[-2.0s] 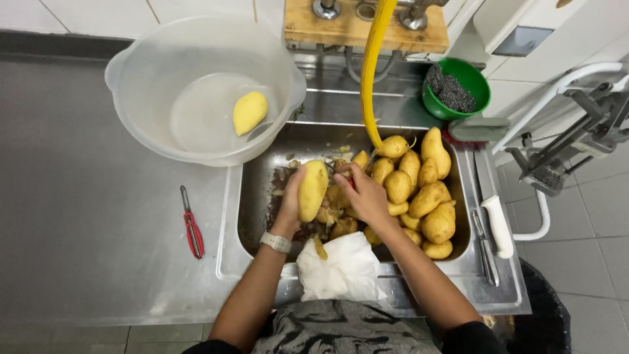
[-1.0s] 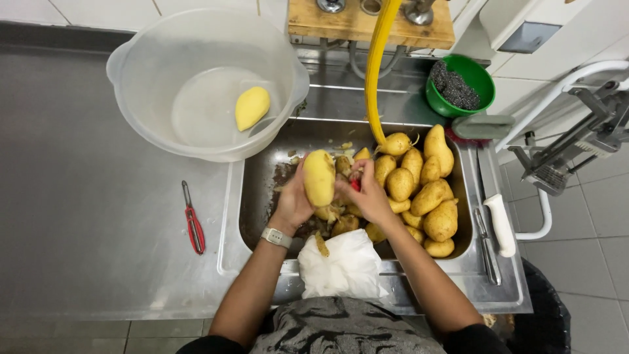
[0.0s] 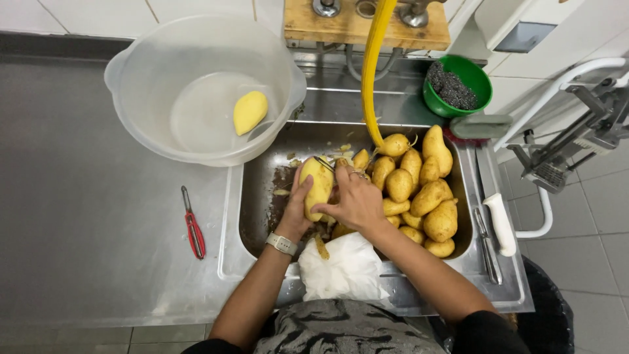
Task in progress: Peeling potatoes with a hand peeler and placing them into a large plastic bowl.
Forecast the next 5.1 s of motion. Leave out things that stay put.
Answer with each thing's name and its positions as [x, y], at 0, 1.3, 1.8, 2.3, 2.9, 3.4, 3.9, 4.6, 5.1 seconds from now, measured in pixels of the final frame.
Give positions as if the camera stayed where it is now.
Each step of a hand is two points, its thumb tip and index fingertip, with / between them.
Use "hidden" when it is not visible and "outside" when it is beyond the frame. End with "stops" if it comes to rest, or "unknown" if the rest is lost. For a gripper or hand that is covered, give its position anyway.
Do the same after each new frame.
red-handled peeler: [335, 171] [328, 173] [327, 172] [325, 177] [321, 184] [326, 172] [322, 183] [332, 170] [325, 192]
left hand: [313, 172]/[310, 158] [296, 169]/[313, 161] [302, 167]/[304, 158] [302, 169]/[299, 158] [296, 169]/[302, 162] [301, 165]/[304, 162] [298, 166]/[305, 162] [300, 165]/[320, 164] [298, 166]/[321, 165]
right hand: [309, 211]/[341, 180] [306, 211]/[336, 177] [303, 209]/[330, 175] [305, 213]/[331, 190] [309, 204]/[323, 175] [305, 203]/[328, 189] [311, 203]/[327, 183] [327, 179]/[334, 174] [310, 216]/[332, 195]

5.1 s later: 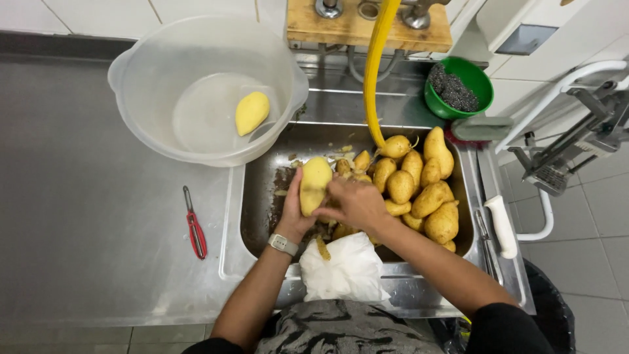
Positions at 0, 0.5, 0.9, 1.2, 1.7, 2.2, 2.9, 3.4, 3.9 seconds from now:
red-handled peeler: [328, 192] [329, 176] [319, 188] [319, 202] [329, 172] [323, 196] [330, 177] [325, 196] [329, 185]
left hand: [302, 166]/[325, 166] [305, 168]/[320, 171] [292, 170]/[311, 164] [298, 167]/[315, 163] [304, 167]/[309, 163] [297, 164]/[303, 162] [301, 168]/[307, 167] [301, 166]/[304, 159] [301, 165]/[315, 160]
right hand: [314, 216]/[335, 195] [309, 213]/[333, 175] [302, 212]/[321, 190] [305, 211]/[323, 183] [308, 207]/[332, 179] [308, 214]/[322, 183] [313, 207]/[334, 181] [313, 219]/[329, 194] [314, 221]/[330, 176]

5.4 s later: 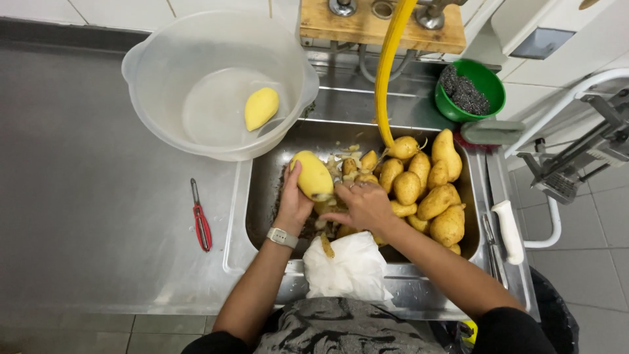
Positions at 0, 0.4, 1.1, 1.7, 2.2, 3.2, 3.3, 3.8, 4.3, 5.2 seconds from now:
red-handled peeler: [333, 198] [332, 179] [349, 182] [336, 173] [334, 182] [330, 174] [330, 174] [332, 183] [349, 179] [356, 177]
left hand: [298, 159]/[294, 156] [293, 161]/[300, 153] [331, 181]/[291, 150] [340, 191]/[311, 156] [337, 191]/[309, 160] [323, 183]/[303, 159] [325, 185]/[302, 160] [333, 186]/[305, 156] [293, 166]/[312, 167] [302, 170]/[327, 176]
right hand: [323, 218]/[341, 194] [316, 212]/[339, 182] [342, 196]/[357, 192] [312, 195]/[342, 180] [318, 197]/[340, 188] [317, 190]/[337, 179] [316, 189]/[338, 182] [319, 193]/[337, 196] [329, 185]/[344, 159] [331, 181]/[332, 161]

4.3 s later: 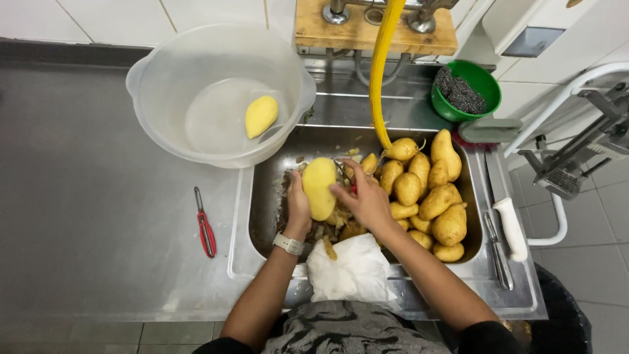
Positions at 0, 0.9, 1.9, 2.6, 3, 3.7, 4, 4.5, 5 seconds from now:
large peeled potato: [319, 187] [314, 190] [327, 180] [345, 182] [343, 190] [335, 189] stops
red-handled peeler: [349, 181] [356, 179] [359, 182] [368, 210] [367, 209] [356, 176] [357, 179] [349, 184] [355, 171]
left hand: [294, 170]/[313, 171] [304, 174]/[328, 180] [313, 168]/[331, 165] [332, 186]/[332, 162] [353, 219]/[356, 163] [345, 215]/[342, 173] [346, 216]/[343, 177] [347, 212]/[343, 174] [356, 210]/[341, 176]
right hand: [330, 187]/[344, 162] [332, 184]/[332, 165] [326, 191]/[351, 155] [357, 159]/[349, 164] [355, 166]/[344, 189] [345, 189]/[355, 182] [334, 206]/[362, 189] [332, 203]/[358, 187] [336, 213]/[359, 178]

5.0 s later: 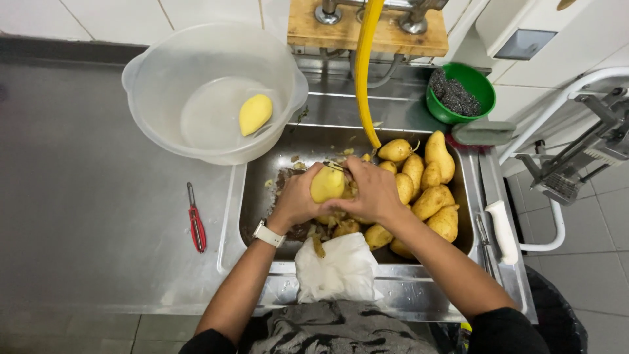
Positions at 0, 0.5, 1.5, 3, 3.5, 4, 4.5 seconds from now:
large peeled potato: [327, 184] [325, 182] [328, 185] [365, 164] [361, 160] [365, 160] [357, 162]
red-handled peeler: [344, 170] [352, 171] [342, 186] [377, 195] [380, 190] [382, 185] [380, 179]
left hand: [344, 209]/[331, 175] [334, 209]/[330, 172] [337, 195]/[332, 183] [361, 137]/[366, 150] [369, 132]/[362, 147] [379, 142]/[366, 147] [373, 144]/[364, 148]
right hand: [324, 211]/[348, 177] [323, 198]/[351, 177] [334, 192]/[355, 190] [353, 173]/[372, 162] [378, 153]/[368, 157] [380, 150]/[372, 160] [375, 146]/[367, 161]

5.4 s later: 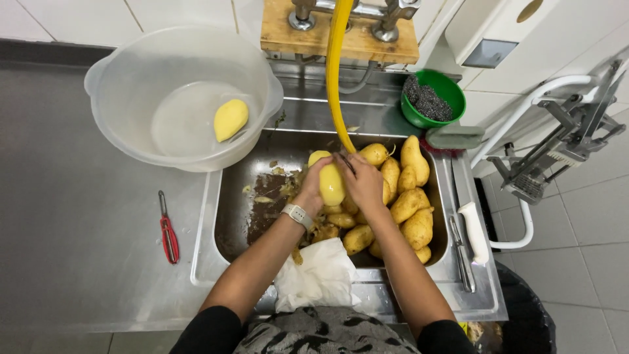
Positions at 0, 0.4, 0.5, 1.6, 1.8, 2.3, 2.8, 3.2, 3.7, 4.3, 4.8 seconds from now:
large peeled potato: [328, 179] [328, 164] [331, 162] [335, 159] [333, 158] [336, 175] [339, 179] [325, 167] [334, 160] [333, 156] [327, 170]
red-handled peeler: [351, 170] [346, 202] [344, 205] [364, 189] [355, 201] [365, 169] [364, 182] [349, 201] [365, 187] [370, 191] [368, 187]
left hand: [335, 157]/[334, 162] [308, 134]/[328, 148] [307, 141]/[329, 153] [326, 143]/[335, 142] [320, 141]/[337, 142] [340, 148]/[340, 150] [346, 157]/[346, 162] [347, 157]/[317, 152] [343, 159]/[337, 149] [341, 140]/[323, 143] [346, 183]/[334, 152]
right hand: [334, 157]/[340, 164] [334, 162]/[332, 166] [353, 159]/[337, 178] [359, 152]/[363, 151] [333, 153]/[349, 151] [354, 151]/[353, 156] [364, 150]/[356, 148] [340, 165]/[342, 165] [355, 154]/[354, 151] [347, 167]/[356, 151] [349, 154]/[347, 154]

